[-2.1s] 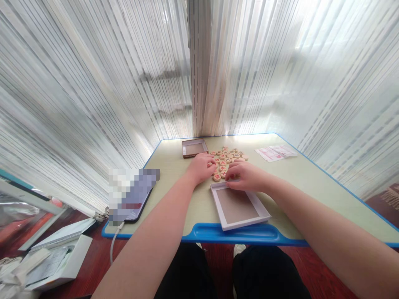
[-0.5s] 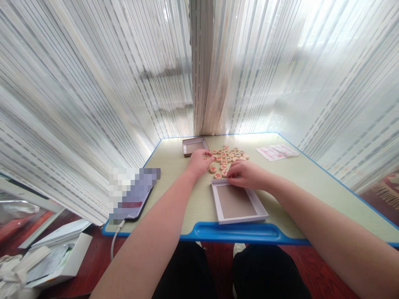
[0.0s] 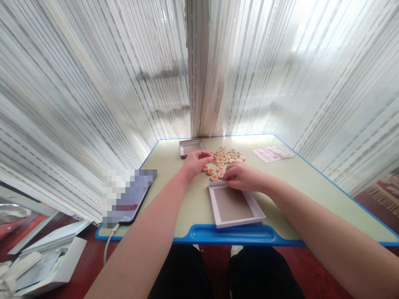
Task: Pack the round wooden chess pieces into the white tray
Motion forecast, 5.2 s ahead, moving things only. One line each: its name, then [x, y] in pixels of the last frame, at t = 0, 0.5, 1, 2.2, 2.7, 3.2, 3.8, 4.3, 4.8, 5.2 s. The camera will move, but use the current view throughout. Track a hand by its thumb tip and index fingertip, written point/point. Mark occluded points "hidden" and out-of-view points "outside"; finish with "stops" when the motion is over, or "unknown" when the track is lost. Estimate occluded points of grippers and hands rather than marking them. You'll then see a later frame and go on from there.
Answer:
round wooden chess piece: [211, 159] [217, 161] [221, 166] [217, 187] [217, 190] [217, 189] [216, 188] stops
left hand: [216, 158]/[211, 157] [219, 162]/[218, 162] [223, 167]/[220, 167] [215, 184]/[209, 187] [213, 183]/[209, 186] [213, 183]/[210, 185] [212, 183]/[210, 186] stops
right hand: [230, 181]/[224, 185] [222, 172]/[221, 162] [223, 173]/[220, 166] [219, 191]/[219, 186] [220, 193]/[221, 187] [220, 193]/[214, 188] [219, 190]/[215, 186] [217, 189]/[214, 189] stops

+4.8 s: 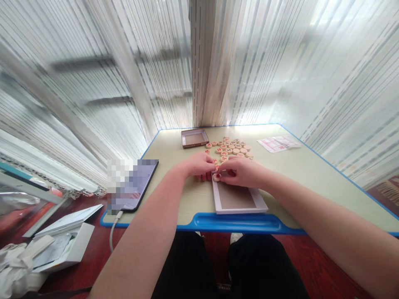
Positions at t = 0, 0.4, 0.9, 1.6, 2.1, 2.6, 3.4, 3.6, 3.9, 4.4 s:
left hand: [215, 171]/[213, 174] [215, 170]/[212, 174] [216, 171]/[211, 173] [210, 150]/[208, 156] [209, 152]/[208, 158] [202, 147]/[203, 151] [208, 155]/[211, 151] stops
right hand: [219, 178]/[217, 176] [219, 179]/[218, 178] [222, 164]/[219, 163] [221, 153]/[218, 144] [222, 160]/[218, 159] [222, 161]/[218, 158] [222, 162]/[219, 164] [222, 161]/[220, 161] [223, 161]/[219, 158] [224, 161]/[220, 161]

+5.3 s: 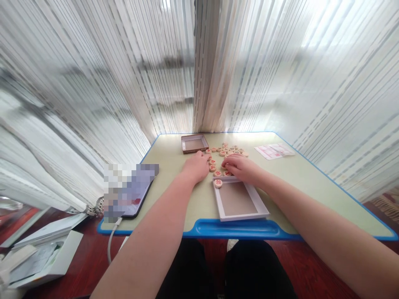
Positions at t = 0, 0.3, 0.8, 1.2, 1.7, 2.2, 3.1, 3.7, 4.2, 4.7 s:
round wooden chess piece: hidden hidden [228, 164] [229, 161] [229, 157] [230, 156] [224, 176] [219, 181] stops
left hand: [208, 162]/[210, 156] [207, 162]/[210, 156] [206, 162]/[209, 153] [214, 161]/[217, 160] [226, 163]/[225, 157] [225, 162]/[226, 156] [211, 161]/[208, 167] [213, 166]/[208, 170] stops
right hand: [226, 164]/[221, 167] [223, 164]/[220, 165] [226, 163]/[227, 162] [226, 161]/[225, 157] [227, 160]/[227, 157] [228, 161]/[225, 155] [226, 178]/[223, 174] [222, 183]/[218, 179] [219, 184]/[217, 180] [218, 185]/[217, 180]

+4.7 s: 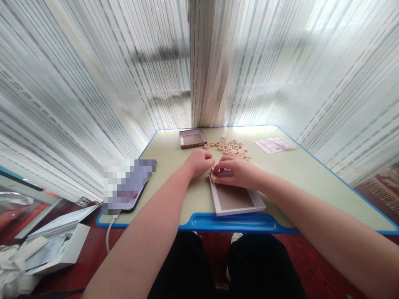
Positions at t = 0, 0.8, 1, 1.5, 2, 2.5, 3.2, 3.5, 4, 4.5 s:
round wooden chess piece: hidden hidden hidden hidden hidden hidden [217, 162] [216, 162] [218, 154] [222, 154]
left hand: [212, 162]/[206, 165] [212, 161]/[207, 164] [212, 161]/[208, 165] [216, 170]/[221, 167] [215, 172]/[219, 169] [219, 167]/[218, 161] [219, 164]/[217, 159] [218, 164]/[218, 161] [221, 158]/[220, 154] [226, 159]/[225, 154]
right hand: [216, 179]/[215, 175] [223, 172]/[218, 170] [224, 173]/[221, 174] [222, 174]/[223, 175] [224, 173]/[223, 175] [225, 170]/[225, 171] [226, 169]/[225, 171] [225, 168]/[225, 170] [225, 163]/[224, 158] [224, 159]/[224, 155]

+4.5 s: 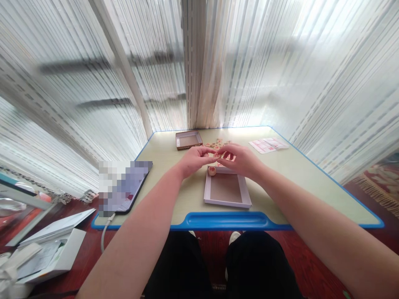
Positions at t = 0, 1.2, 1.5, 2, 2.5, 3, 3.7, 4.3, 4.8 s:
round wooden chess piece: [216, 154] [214, 180] [212, 179] [210, 178] [211, 179] [211, 178] [212, 181] stops
left hand: [220, 159]/[219, 154] [213, 158]/[212, 162] [213, 160]/[212, 163] [212, 160]/[212, 165] [212, 161]/[210, 166] [210, 161]/[208, 166] [209, 161]/[207, 167] [209, 163]/[211, 167] [210, 163]/[211, 168]
right hand: [218, 159]/[218, 156] [218, 182]/[221, 183] [214, 180]/[221, 181] [212, 179]/[217, 179] [212, 179]/[218, 180] [215, 177]/[219, 179] [218, 173]/[220, 177] [217, 173]/[219, 177] [225, 161]/[223, 165]

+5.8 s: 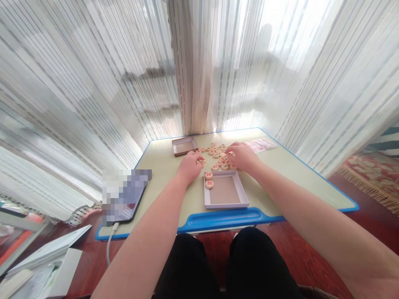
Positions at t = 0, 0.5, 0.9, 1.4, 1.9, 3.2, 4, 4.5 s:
round wooden chess piece: hidden hidden hidden hidden hidden [204, 159] [210, 160] [214, 161]
left hand: [197, 164]/[203, 161] [192, 164]/[201, 158] [194, 165]/[205, 161] [195, 163]/[203, 158] [195, 163]/[204, 159] [208, 160]/[206, 156] [214, 165]/[212, 157] [208, 157]/[205, 158]
right hand: [230, 153]/[224, 154] [231, 155]/[225, 150] [232, 155]/[226, 151] [228, 156]/[222, 156] [228, 157]/[223, 158] [218, 160]/[212, 160] [213, 165]/[210, 161] [215, 163]/[212, 159]

